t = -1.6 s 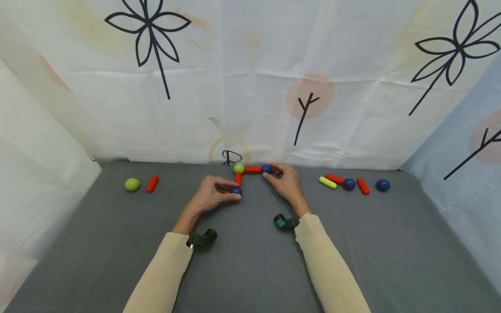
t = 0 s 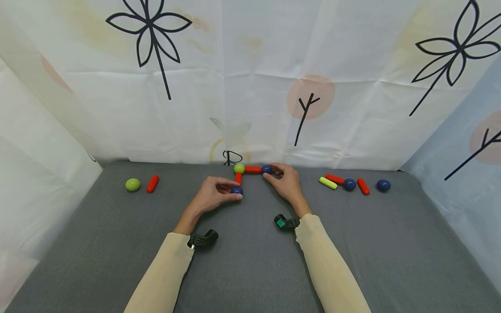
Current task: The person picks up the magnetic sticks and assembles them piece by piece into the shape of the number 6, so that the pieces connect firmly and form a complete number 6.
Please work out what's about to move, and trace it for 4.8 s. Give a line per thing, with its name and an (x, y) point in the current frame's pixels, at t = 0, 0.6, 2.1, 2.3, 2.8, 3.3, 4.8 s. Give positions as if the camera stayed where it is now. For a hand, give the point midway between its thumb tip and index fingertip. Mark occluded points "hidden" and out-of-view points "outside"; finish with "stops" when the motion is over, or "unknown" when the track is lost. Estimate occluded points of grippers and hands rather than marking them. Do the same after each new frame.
green magnetic ball: (133, 185) (133, 185) (133, 185) (133, 185) (133, 185) hidden (122, 185)
left hand: (239, 192) (239, 193) (180, 170) (176, 170) (167, 168) (161, 168) (154, 178)

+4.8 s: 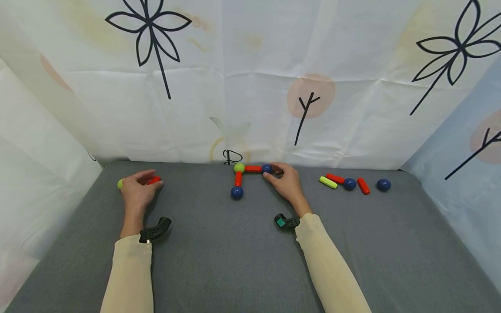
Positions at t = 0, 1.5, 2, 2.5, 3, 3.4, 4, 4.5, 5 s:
red magnetic stick: (153, 181) (158, 181) (160, 182) (160, 182) (166, 178) (174, 176) (184, 175) (193, 176) (202, 181)
left hand: (154, 177) (160, 178) (162, 178) (160, 180) (166, 177) (175, 175) (184, 176) (192, 177) (201, 178)

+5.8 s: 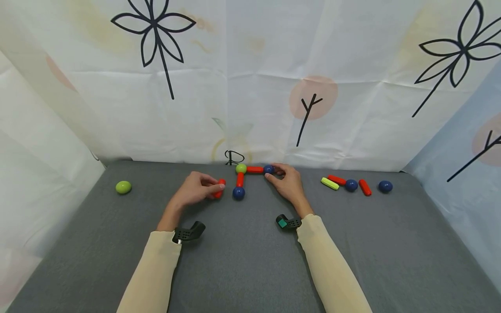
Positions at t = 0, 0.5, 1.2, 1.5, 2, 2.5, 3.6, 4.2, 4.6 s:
red magnetic stick: (220, 189) (225, 197) (231, 205) (232, 205) (236, 206) stops
left hand: (220, 188) (225, 196) (231, 205) (232, 207) (235, 208) (236, 208) (235, 202) (204, 179) (183, 171)

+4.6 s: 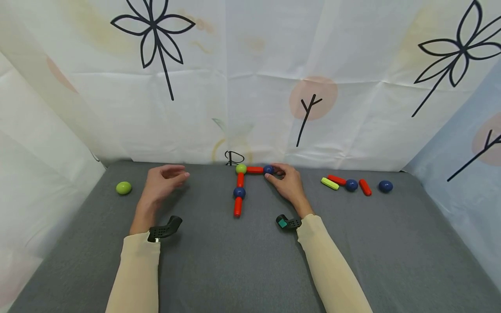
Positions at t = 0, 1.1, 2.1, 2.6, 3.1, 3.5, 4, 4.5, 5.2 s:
green magnetic ball: (124, 188) (124, 188) (138, 187) (138, 187) (140, 187) (158, 182) (195, 187) (222, 202) (228, 207)
left hand: (183, 171) (127, 170) (141, 183) (142, 186) (142, 186) (160, 181) (196, 188) (223, 204) (229, 209)

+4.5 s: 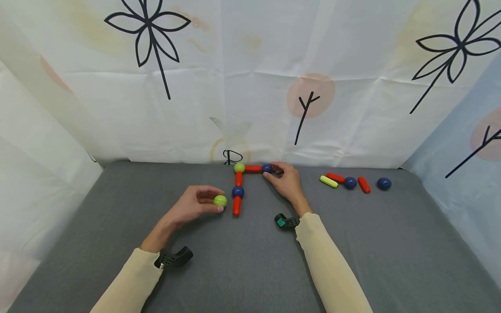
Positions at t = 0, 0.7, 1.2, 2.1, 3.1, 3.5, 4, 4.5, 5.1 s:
green magnetic ball: (220, 202) (227, 207) (228, 215) (235, 221) stops
left hand: (221, 203) (228, 209) (228, 218) (236, 224) (236, 226) (237, 226) (233, 216) (234, 195) (239, 190)

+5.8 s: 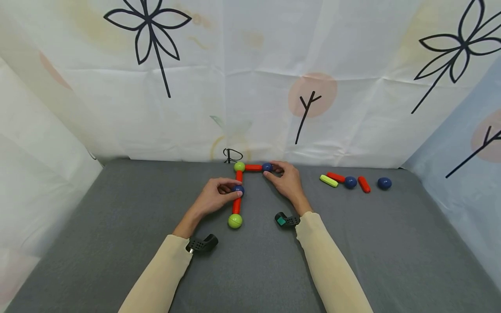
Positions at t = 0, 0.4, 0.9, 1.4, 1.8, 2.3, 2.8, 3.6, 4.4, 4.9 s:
yellow-green magnetic stick: (329, 181) (329, 181) (329, 181) (329, 181) (329, 181) (329, 181) (330, 181) (330, 181) (315, 181) (284, 184)
right hand: (266, 168) (266, 168) (266, 168) (273, 167) (292, 167) (318, 174) (329, 182) (330, 184) (316, 183) (284, 186)

